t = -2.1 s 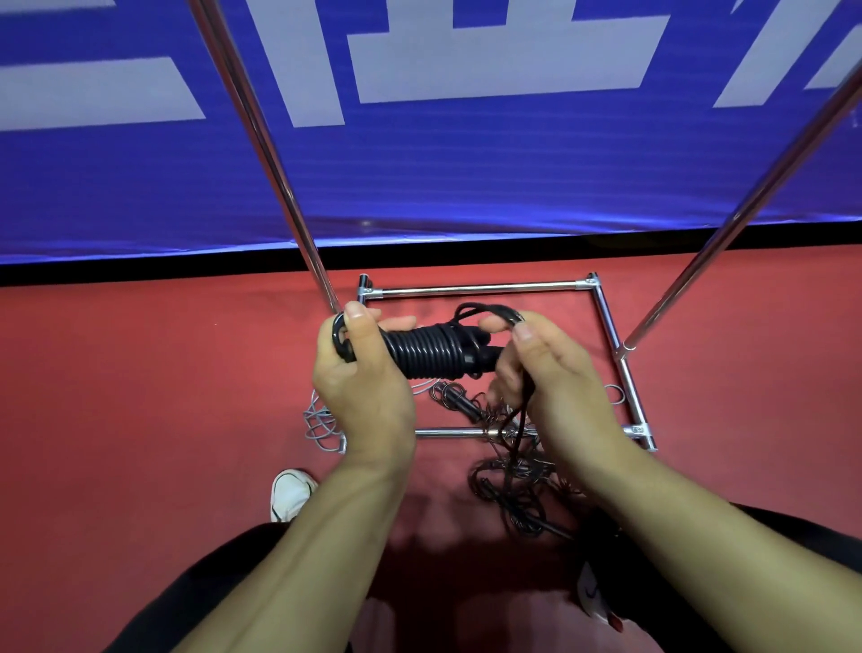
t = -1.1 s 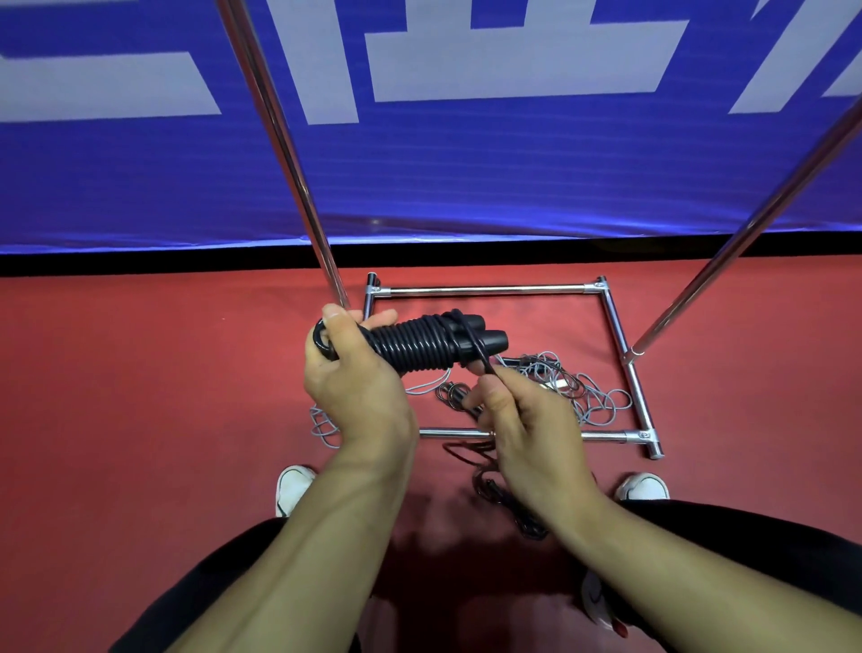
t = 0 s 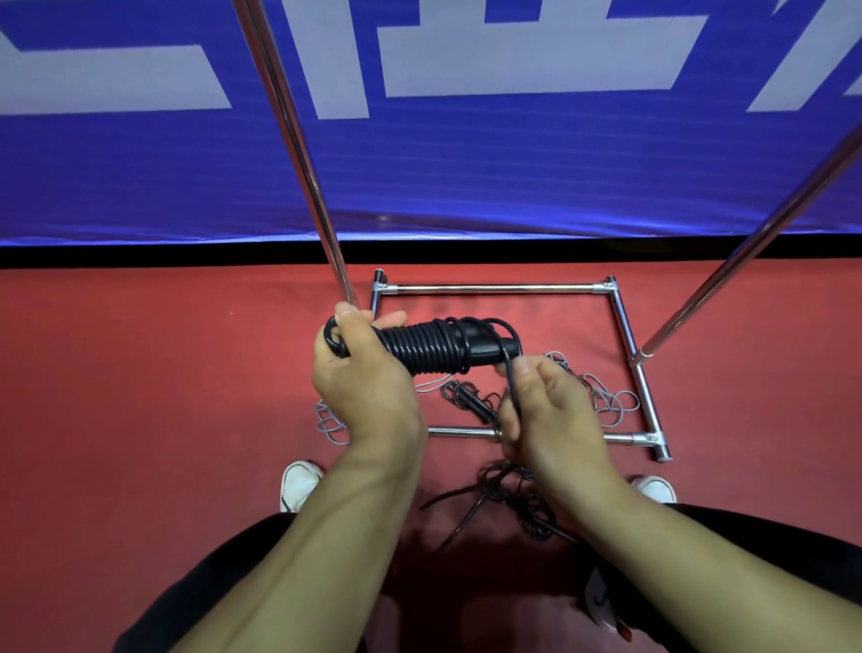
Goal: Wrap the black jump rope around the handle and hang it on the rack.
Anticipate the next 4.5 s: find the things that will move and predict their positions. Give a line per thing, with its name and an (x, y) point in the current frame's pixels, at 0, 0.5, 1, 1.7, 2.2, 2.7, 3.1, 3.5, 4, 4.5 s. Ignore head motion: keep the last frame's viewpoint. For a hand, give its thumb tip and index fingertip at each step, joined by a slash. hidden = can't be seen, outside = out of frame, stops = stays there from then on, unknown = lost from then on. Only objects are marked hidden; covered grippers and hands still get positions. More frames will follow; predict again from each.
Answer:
black jump rope: (428, 346) (428, 340) (433, 344) (456, 354) (457, 345) (452, 341) (434, 347) (455, 429) (438, 360) (454, 433)
left hand: (342, 310)/(367, 320) (340, 304)/(367, 313) (346, 305)/(374, 315) (365, 316)/(393, 326) (397, 314)/(408, 322) (386, 287)/(384, 275) (347, 311)/(367, 284) (402, 343)/(430, 345) (348, 338)/(364, 317) (394, 347)/(420, 347)
right hand: (516, 357)/(511, 391) (491, 368)/(474, 396) (492, 386)/(503, 302) (492, 343)/(450, 360) (498, 335)/(511, 386) (496, 348)/(526, 405) (466, 413)/(445, 414) (536, 381)/(503, 370) (472, 409)/(479, 414) (536, 394)/(500, 382)

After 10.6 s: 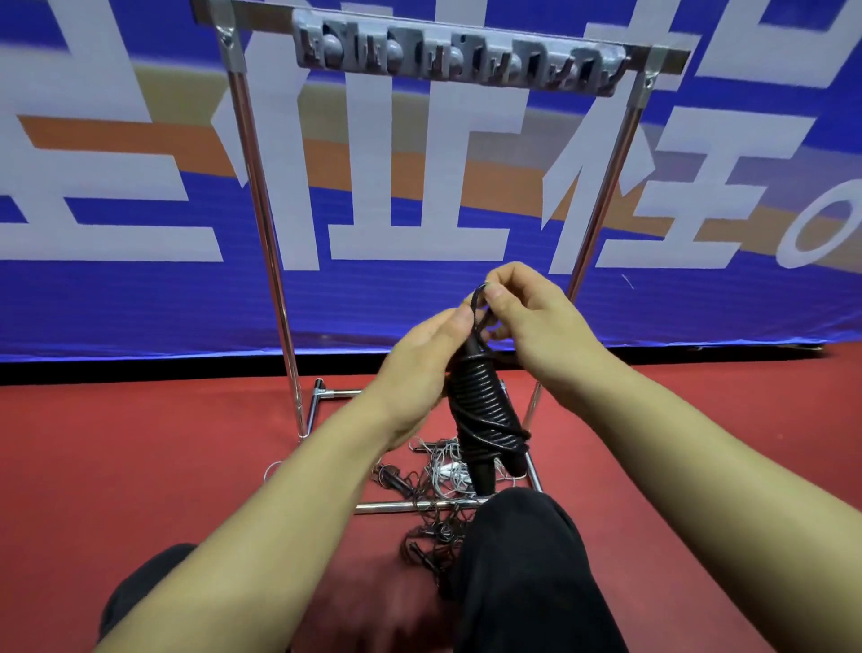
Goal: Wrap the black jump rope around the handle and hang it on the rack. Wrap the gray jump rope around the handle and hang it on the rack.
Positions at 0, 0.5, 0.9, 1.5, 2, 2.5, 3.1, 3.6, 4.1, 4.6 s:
black jump rope: (482, 404) (456, 374) (437, 382) (426, 312) (434, 306) (422, 287) (320, 167) (328, 175) stops
gray jump rope with black handles: (273, 471) (273, 471) (273, 471) (273, 471) (273, 471) (273, 471) (273, 471) (273, 471) (273, 471) (313, 456)
left hand: (474, 308)/(502, 322) (491, 281)/(500, 295) (435, 275)/(445, 299) (393, 215)/(410, 231) (433, 179)/(452, 195) (437, 189)/(453, 198) (295, 47)/(303, 67) (251, 125)/(285, 136) (296, 386)/(305, 373) (312, 485)/(323, 477)
right hand: (494, 290)/(486, 305) (508, 226)/(493, 243) (465, 254)/(460, 254) (404, 361)/(412, 355) (455, 151)/(440, 162) (440, 135)/(447, 143) outside (353, 61)/(334, 64) (356, 384)/(344, 391) (340, 470)/(330, 475)

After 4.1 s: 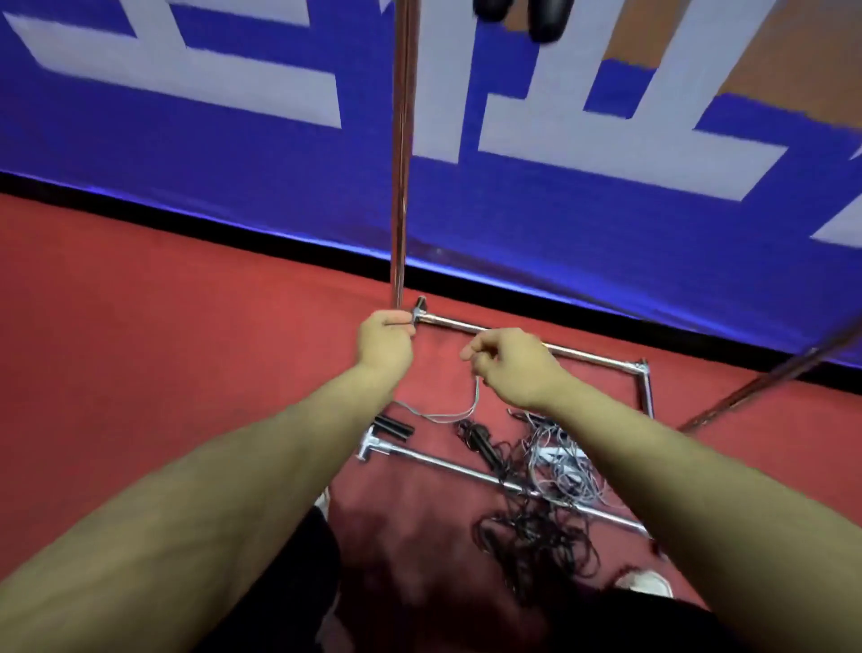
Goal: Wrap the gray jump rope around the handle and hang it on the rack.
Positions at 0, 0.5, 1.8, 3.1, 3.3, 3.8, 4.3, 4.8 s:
gray jump rope with black handles: (393, 425) (395, 427) (592, 336) (522, 441) (513, 405) (424, 427) (411, 447) (457, 475)
left hand: (400, 335)/(415, 322) (392, 431)/(405, 423) (541, 270)/(558, 280) (555, 401)/(562, 419) (551, 359)/(564, 369) (481, 350)/(500, 362) (486, 338)/(479, 370) (547, 411)/(559, 414)
right hand: (483, 361)/(463, 365) (426, 430)/(414, 433) (569, 411)/(553, 384) (650, 369)/(642, 343) (653, 363)/(660, 349) (736, 372)/(724, 341) outside (527, 487)/(559, 381)

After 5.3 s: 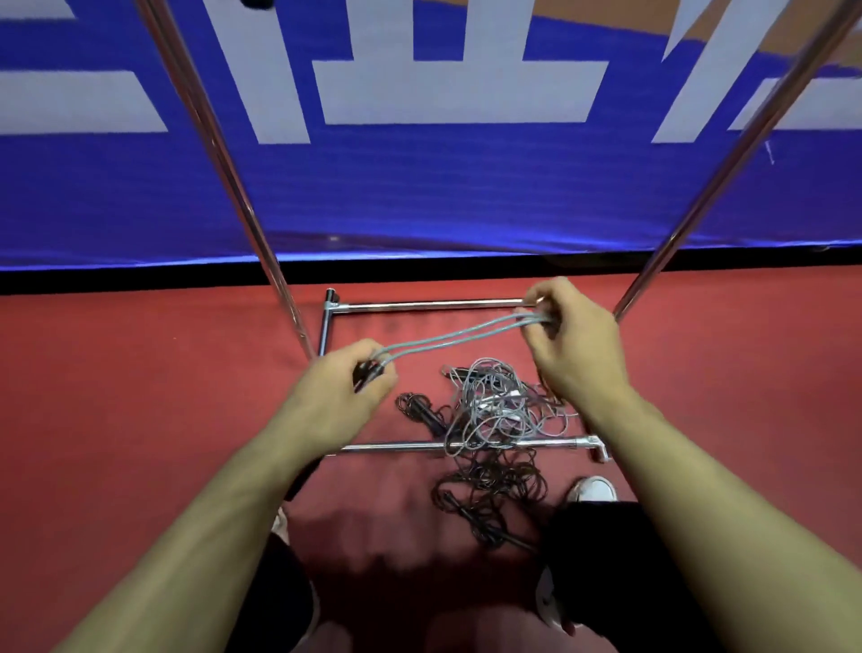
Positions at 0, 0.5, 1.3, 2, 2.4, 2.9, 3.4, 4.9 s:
gray jump rope with black handles: (353, 390) (341, 365) (337, 457) (333, 342) (336, 453) (388, 393) (413, 394) (423, 352)
left hand: (394, 372)/(386, 381) (353, 359)/(363, 346) (403, 393)/(393, 416) (325, 324)/(312, 359) (391, 329)/(393, 372) (405, 401)/(400, 411) (368, 333)/(390, 351) (366, 321)/(393, 324)
right hand: (524, 318)/(525, 305) (617, 259)/(624, 247) (553, 302)/(540, 279) (606, 262)/(615, 260) (446, 455)/(431, 351) (473, 343)/(461, 339) (360, 457)/(363, 471) (426, 341)/(429, 371)

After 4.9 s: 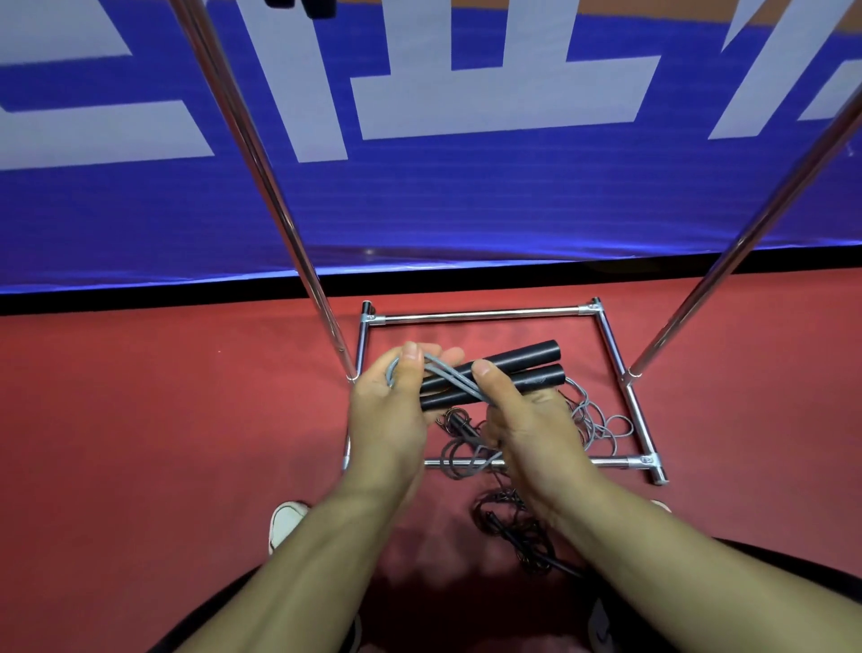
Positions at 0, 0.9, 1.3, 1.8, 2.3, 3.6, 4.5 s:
gray jump rope with black handles: (474, 378) (479, 425) (482, 431) (445, 422) (460, 406) (432, 431) (415, 388)
left hand: (413, 345)/(441, 348) (412, 352)/(426, 352) (425, 357)/(431, 375) (400, 355)/(406, 362) (392, 333)/(402, 343) (379, 348)/(390, 355) (329, 330)/(340, 336)
right hand: (477, 367)/(482, 400) (491, 433)/(465, 410) (485, 372)/(488, 363) (477, 431)/(477, 421) (434, 449)/(413, 480) (474, 409)/(488, 411) (433, 455)/(413, 438)

